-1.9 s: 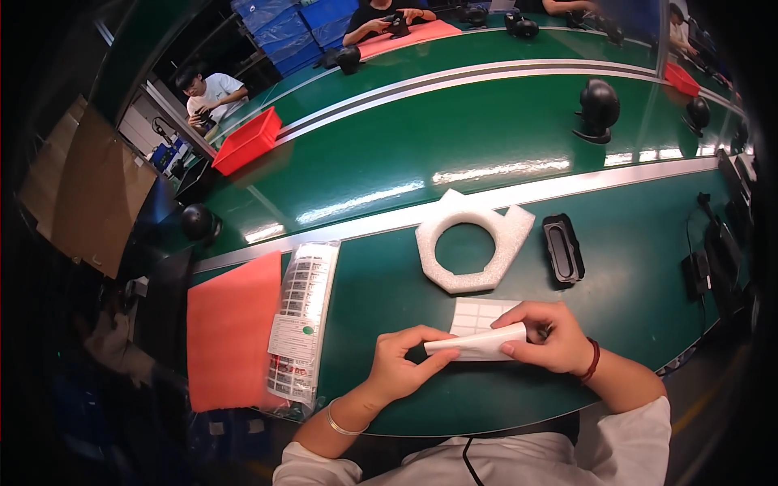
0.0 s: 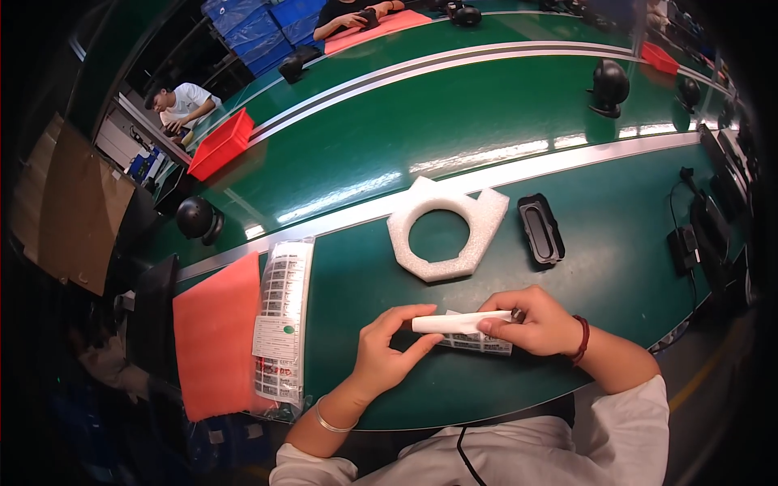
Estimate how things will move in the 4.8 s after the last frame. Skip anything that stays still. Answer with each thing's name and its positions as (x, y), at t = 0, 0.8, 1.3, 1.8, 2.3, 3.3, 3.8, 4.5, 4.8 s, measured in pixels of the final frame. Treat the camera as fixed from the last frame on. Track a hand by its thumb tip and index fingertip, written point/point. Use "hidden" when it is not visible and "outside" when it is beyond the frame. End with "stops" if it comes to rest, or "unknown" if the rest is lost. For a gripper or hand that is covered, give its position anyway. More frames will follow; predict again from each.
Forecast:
white sheet of printed labels: (464, 327) (461, 328) (463, 334) (451, 327) (456, 336) (445, 327) (454, 337) (452, 338) (454, 344)
black tweezers: (518, 316) (504, 332) (494, 345) (506, 339) (505, 345) (503, 348) (510, 337) (513, 342) (515, 346)
left hand: (433, 335)/(428, 307) (444, 347)/(444, 335) (452, 354)/(449, 340) (440, 347)/(440, 326) (442, 352)/(439, 324) (439, 339)/(435, 305) (443, 343)/(442, 324) (436, 341)/(434, 330) (439, 343)/(440, 331)
right hand: (484, 330)/(478, 321) (479, 343)/(478, 333) (479, 355)/(483, 342) (478, 350)/(467, 327) (481, 361)/(474, 347) (479, 344)/(463, 321) (483, 343)/(470, 328) (480, 339)/(478, 329) (485, 336)/(482, 331)

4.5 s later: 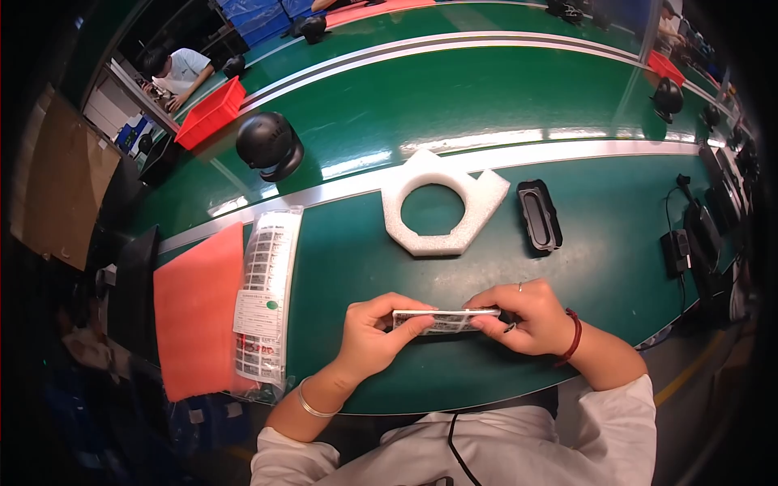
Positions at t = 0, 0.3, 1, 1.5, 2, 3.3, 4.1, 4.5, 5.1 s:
white sheet of printed labels: (446, 320) (448, 326) (463, 323) (477, 326) (473, 325) (453, 311) (453, 319) (455, 326) (462, 336)
black tweezers: (509, 327) (510, 332) hidden hidden hidden (491, 318) (503, 300) (492, 308) (494, 281)
black round device with base: (269, 145) (269, 145) (269, 145) (317, 112) (397, 199) (436, 197) stops
left hand: (429, 323)/(427, 310) (432, 324)/(434, 313) (459, 330)/(458, 315) (476, 336)/(478, 317) (458, 322)/(463, 308) (433, 316)/(435, 308) (442, 321)/(437, 317) (444, 324)/(439, 319) (445, 328)/(437, 327)
right hand: (475, 323)/(473, 311) (480, 320)/(477, 314) (378, 208)/(371, 191) (345, 137)/(349, 137) (467, 216)/(466, 183) (471, 327)/(465, 311) (487, 312)/(482, 295) (481, 318)/(476, 307) (483, 291)/(476, 284)

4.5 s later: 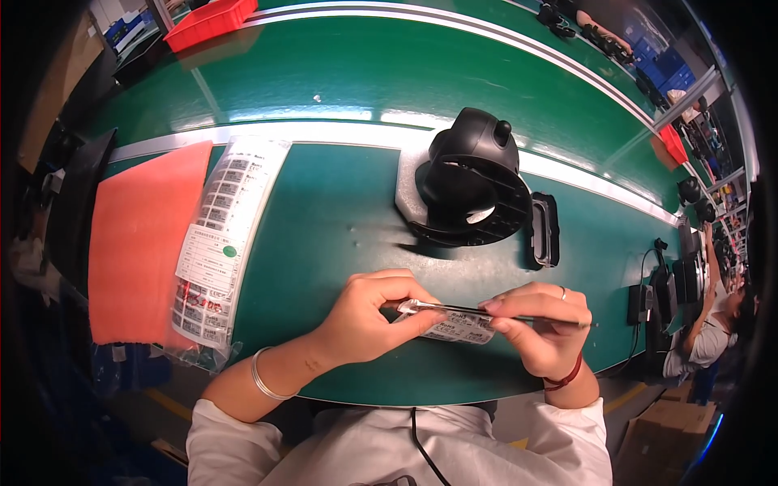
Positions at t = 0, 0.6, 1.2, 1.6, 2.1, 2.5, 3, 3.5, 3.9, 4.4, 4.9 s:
white sheet of printed labels: (450, 323) (457, 335) (452, 323) (443, 311) (438, 294) (431, 287) (432, 292) (432, 296) (434, 299) stops
black tweezers: (504, 315) (509, 287) (512, 283) (538, 282) (516, 309) (513, 309) (491, 296) (493, 297) (525, 277) (492, 305) hidden
small printed sticker: hidden hidden hidden hidden hidden (454, 263) (457, 246) (461, 248) (463, 252) (463, 252) hidden
left hand: (439, 318)/(434, 311) (440, 323)/(430, 320) (435, 319)/(440, 311) (432, 317)/(444, 246) (424, 305)/(417, 217) (420, 297)/(411, 212) (417, 305)/(417, 225) (417, 309)/(420, 228) (421, 311)/(428, 235) (424, 314)/(433, 240) (428, 305)/(417, 225)
right hand: (488, 322)/(490, 311) (496, 294)/(488, 285) (499, 289)/(492, 278) (527, 287)/(530, 274) (495, 315)/(499, 296) (499, 314)/(502, 299) (489, 301)/(484, 276) (490, 299)/(484, 277) (503, 274)/(504, 262) (484, 291)/(485, 282) (518, 217)/(520, 180)

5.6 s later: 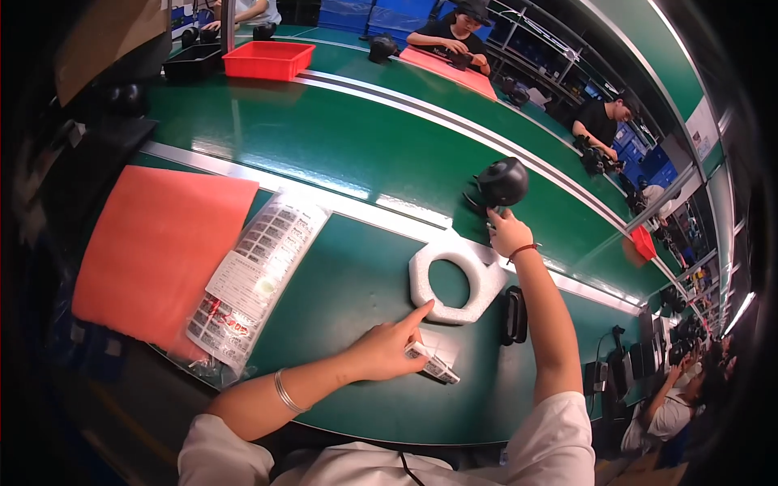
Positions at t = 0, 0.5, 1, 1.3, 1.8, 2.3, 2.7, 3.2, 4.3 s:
black tweezers: hidden (481, 372) (470, 388) (478, 395) (485, 398) (486, 402) (481, 407) (480, 407) (491, 403)
black round device with base: (498, 187) (524, 200) stops
left hand: (424, 364)/(428, 305) (428, 355)/(440, 345) (423, 371)/(427, 363) (421, 365)/(427, 361) (423, 374)/(430, 368) (425, 380)/(430, 375) (426, 384)/(438, 376) (425, 383)/(437, 383) (424, 381)/(434, 385)
right hand: (494, 230)/(490, 212) (454, 367)/(462, 353) (445, 374)/(451, 372) (447, 374)/(454, 372) (448, 379)/(454, 372) (453, 383)/(454, 375) (447, 389)/(453, 383) (448, 387)/(454, 383) (464, 385)/(465, 383)

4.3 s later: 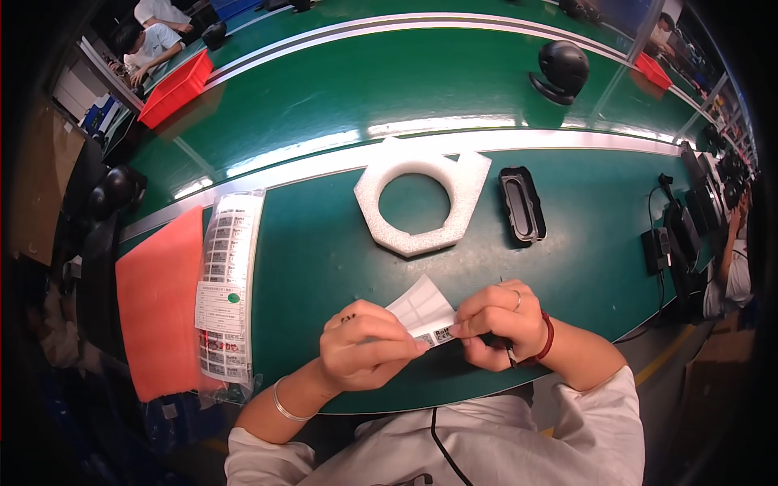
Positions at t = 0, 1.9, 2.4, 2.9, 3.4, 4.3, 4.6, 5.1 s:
white sheet of printed labels: (423, 318) (419, 324) (422, 316) (441, 307) (474, 332) (465, 325) (447, 320) (420, 307)
black tweezers: (508, 350) (498, 342) (501, 336) (514, 300) hidden hidden hidden (547, 257)
black round device with base: (124, 186) (124, 186) (124, 186) (124, 186) (124, 186) (209, 119) (397, 163) (423, 183)
left hand: (416, 340)/(418, 349) (410, 330)/(415, 320) (414, 317)/(414, 301) (438, 321)/(435, 299) (475, 342)/(474, 328) (464, 341)/(463, 325) (446, 328)/(440, 306) (416, 311)/(415, 301)
right hand: (469, 331)/(462, 333) (447, 330)/(443, 319) (451, 320)/(449, 310) (476, 307)/(479, 271) (221, 208)/(212, 194) (282, 136)/(285, 114) (457, 203)/(464, 173) (573, 205)/(532, 240)

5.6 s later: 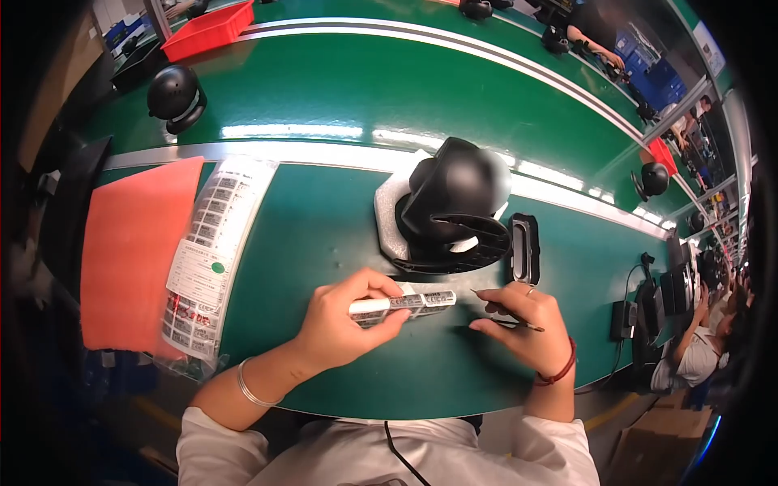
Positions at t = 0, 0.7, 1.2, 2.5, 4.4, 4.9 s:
black tweezers: (507, 311) (485, 348) (481, 332) (483, 307) (482, 323) (483, 318)
small printed sticker: hidden (412, 311) (434, 276) (433, 272) (442, 276) (442, 276)
left hand: (405, 317)/(396, 297) (407, 321)/(397, 298) (396, 313)/(398, 245) unknown
right hand: (478, 323)/(486, 296) (455, 345)/(455, 328) (467, 320)/(466, 310) (461, 296)/(465, 283) (464, 305)/(468, 299) (465, 304)/(470, 299)

